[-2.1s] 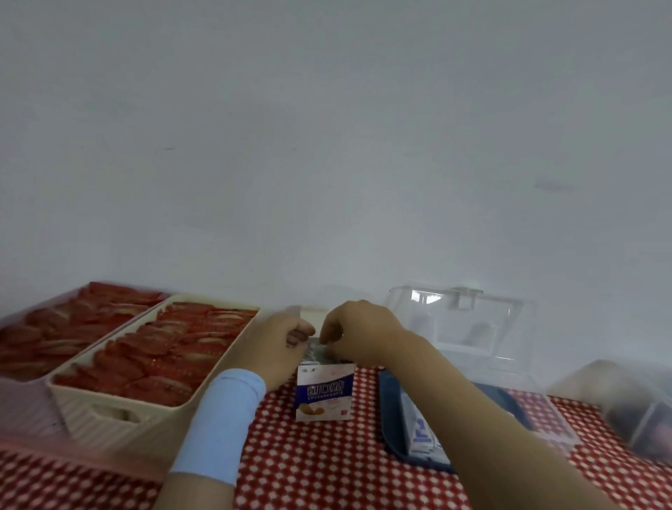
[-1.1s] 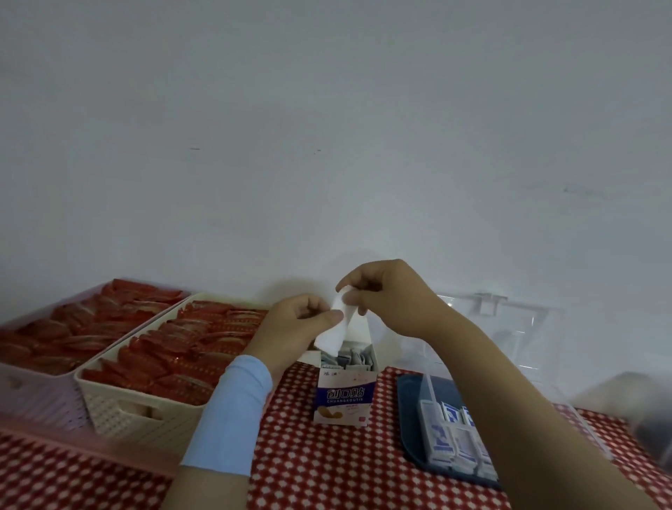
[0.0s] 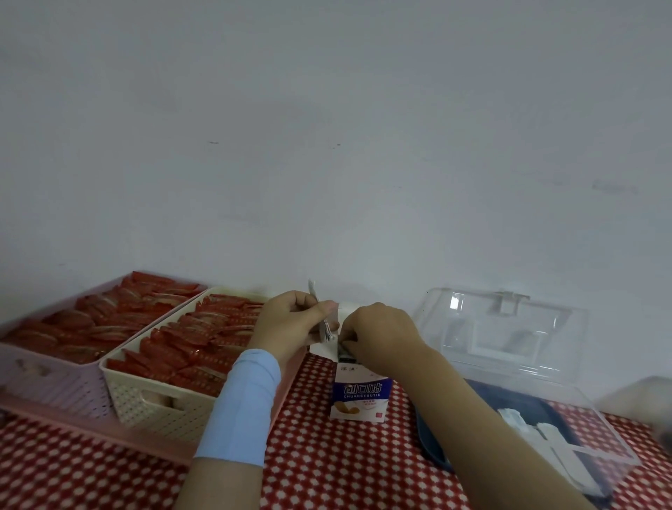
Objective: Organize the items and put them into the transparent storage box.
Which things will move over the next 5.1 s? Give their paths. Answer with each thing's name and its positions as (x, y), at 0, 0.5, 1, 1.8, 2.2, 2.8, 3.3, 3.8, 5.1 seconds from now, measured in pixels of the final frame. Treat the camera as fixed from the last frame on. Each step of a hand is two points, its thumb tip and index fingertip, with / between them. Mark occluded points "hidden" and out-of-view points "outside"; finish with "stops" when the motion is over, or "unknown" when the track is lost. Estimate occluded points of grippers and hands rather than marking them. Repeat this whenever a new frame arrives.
stack of white wrapped bandages: (320, 312) (320, 307) (397, 336) (419, 348) (425, 365) (487, 363) (577, 385) (550, 431) (550, 455)
left hand: (334, 305)/(323, 310) (332, 299)/(320, 310) (397, 319)/(411, 321) (423, 333)/(436, 347) (432, 349)/(451, 356) (481, 370)/(479, 371) (573, 399)/(543, 403) (560, 473)/(522, 460) (564, 484)/(556, 461)
right hand: (345, 334)/(340, 343) (370, 308)/(361, 312) (408, 303)/(400, 303) (404, 394)/(432, 357) (436, 343)/(429, 328) (503, 340)/(501, 349) (589, 369)/(578, 370) (553, 408)/(544, 402) (558, 427)/(562, 428)

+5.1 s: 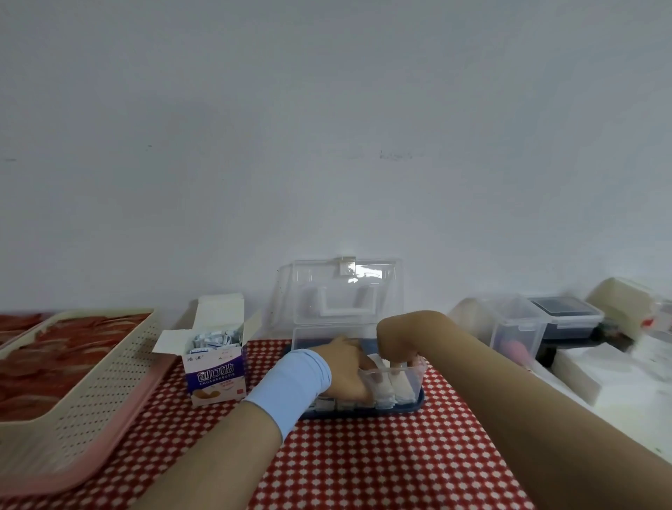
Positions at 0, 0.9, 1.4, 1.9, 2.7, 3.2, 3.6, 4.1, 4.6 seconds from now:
stack of blue-printed wrapped bandages: hidden hidden hidden (198, 330) (216, 312) (213, 309) (211, 311) (238, 326) (339, 303)
left hand: (376, 400)/(381, 384) (207, 315)/(221, 310) (193, 330)/(208, 324) (204, 321)/(203, 322) (212, 295)/(238, 295) (216, 290)/(242, 294) (218, 295)/(243, 301) (237, 307)/(263, 311) (338, 298)/(351, 305)
right hand: (388, 357)/(393, 357) (258, 300)/(244, 306) (195, 336)/(203, 338) (209, 312)/(207, 311) (219, 286)/(222, 272) (204, 355)/(224, 324) (204, 322)/(226, 323) (253, 304)/(252, 309) (354, 282)/(347, 287)

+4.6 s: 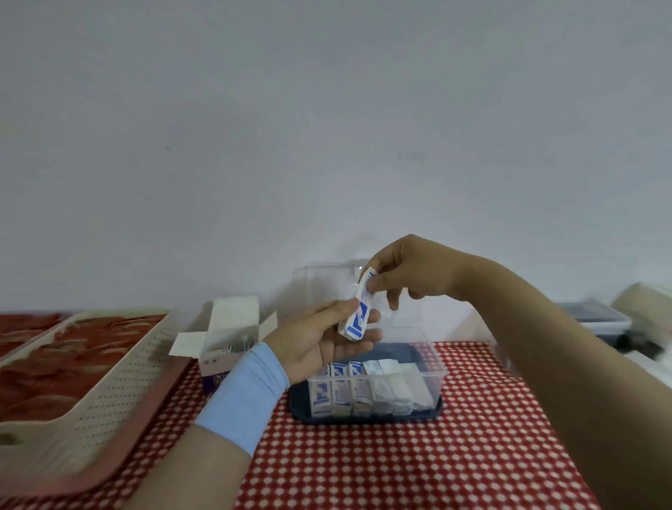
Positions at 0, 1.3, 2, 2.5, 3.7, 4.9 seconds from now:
stack of blue-printed wrapped bandages: (359, 306) (413, 377) stops
left hand: (358, 301)/(370, 308) (399, 382)/(393, 363) (388, 397)/(373, 403) (381, 380)/(382, 364) (206, 324)/(223, 309) (185, 301)/(198, 306)
right hand: (373, 285)/(366, 290) (419, 350)/(414, 344) (414, 345)/(389, 357) (409, 341)/(379, 347) (233, 340)/(235, 339) (233, 337)/(243, 331)

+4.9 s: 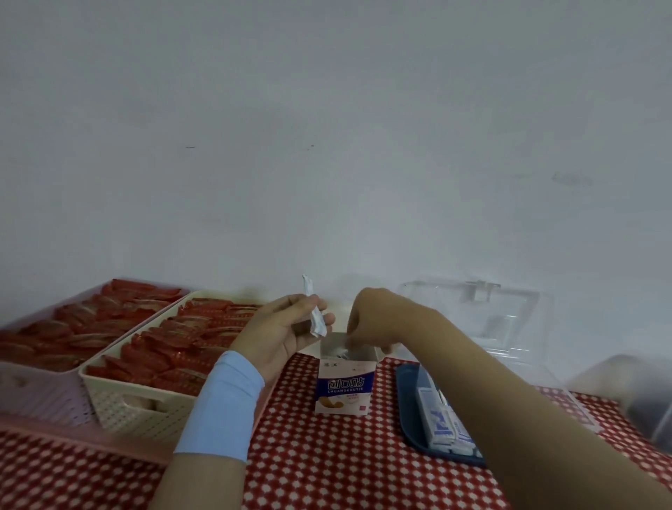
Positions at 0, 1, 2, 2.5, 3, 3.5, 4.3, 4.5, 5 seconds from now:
stack of white wrapped bandages: (314, 307) (314, 313) (336, 316) (326, 317) (315, 313) (309, 306) (328, 308) (365, 319) (415, 342)
left hand: (317, 299)/(325, 306) (324, 310)/(319, 318) (333, 306)/(348, 309) (327, 308)/(342, 306) (322, 307)/(322, 312) (316, 302)/(315, 307) (333, 303)/(337, 306) (356, 308)/(373, 308) (415, 333)/(429, 334)
right hand: (350, 343)/(356, 338) (343, 351)/(344, 340) (339, 292)/(332, 279) (340, 285)/(331, 280) (349, 344)/(343, 344) (351, 325)/(346, 321) (367, 291)/(358, 277) (370, 301)/(363, 284) (409, 386)/(423, 351)

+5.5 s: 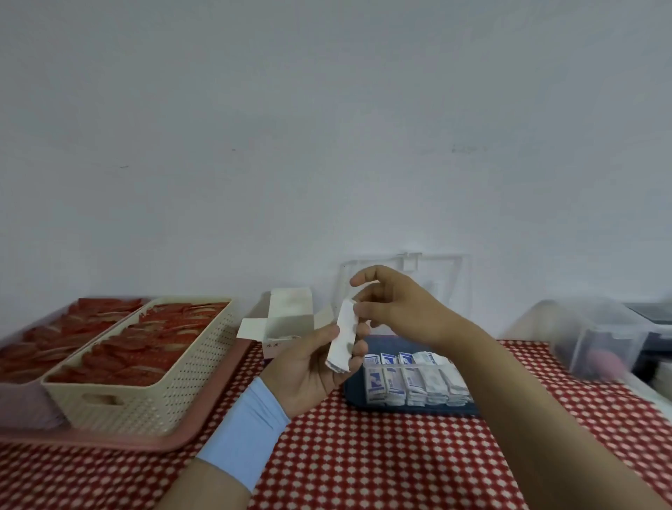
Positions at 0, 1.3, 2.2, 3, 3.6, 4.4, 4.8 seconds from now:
stack of white wrapped bandages: (343, 336) (362, 309) (382, 319) (373, 366) (375, 377) stops
left hand: (351, 335)/(370, 322) (362, 294)/(384, 298) (376, 320)/(375, 315) (357, 340)/(360, 355) (359, 343)/(364, 359) (272, 319)/(284, 318) (279, 323)/(283, 316)
right hand: (356, 310)/(349, 294) (353, 358)/(375, 320) (383, 296)/(383, 299) (376, 345)/(377, 351) (370, 358)/(371, 350) (293, 315)/(288, 315) (294, 325)/(290, 327)

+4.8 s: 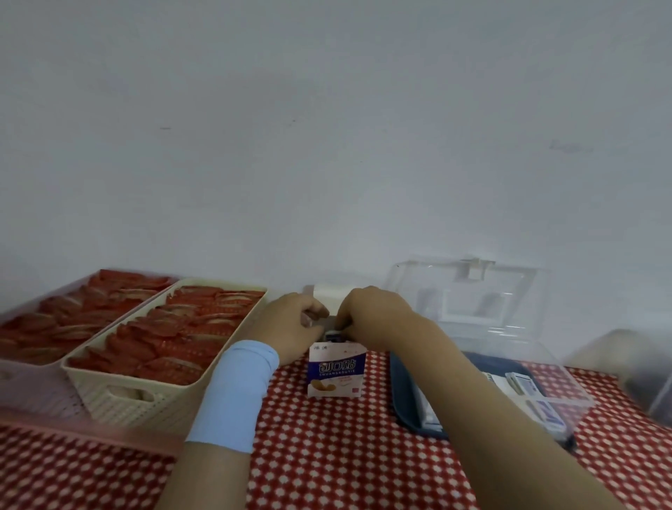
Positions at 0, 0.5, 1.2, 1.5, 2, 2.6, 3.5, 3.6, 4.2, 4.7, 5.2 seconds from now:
stack of white and blue wrapped bandages: hidden (331, 325) (342, 311) (349, 308) (383, 313) (473, 319) (482, 331) (478, 329) (473, 319) (477, 326) (467, 355)
left hand: (328, 324)/(330, 315) (327, 313)/(332, 315) (340, 288)/(341, 288) (350, 277)/(368, 286) (385, 287)/(407, 295) (475, 290)/(503, 305) (490, 314)/(516, 320) (488, 307)/(503, 311) (479, 297)/(493, 300) (487, 311)/(515, 319) (449, 328)/(463, 331)
right hand: (342, 327)/(335, 329) (351, 311)/(344, 308) (350, 283)/(343, 285) (356, 279)/(350, 251) (379, 361)/(398, 321) (468, 386)/(495, 346) (490, 296)/(475, 294) (479, 292)/(478, 273) (472, 364)/(495, 345) (496, 304)/(481, 306) (480, 337)/(474, 335)

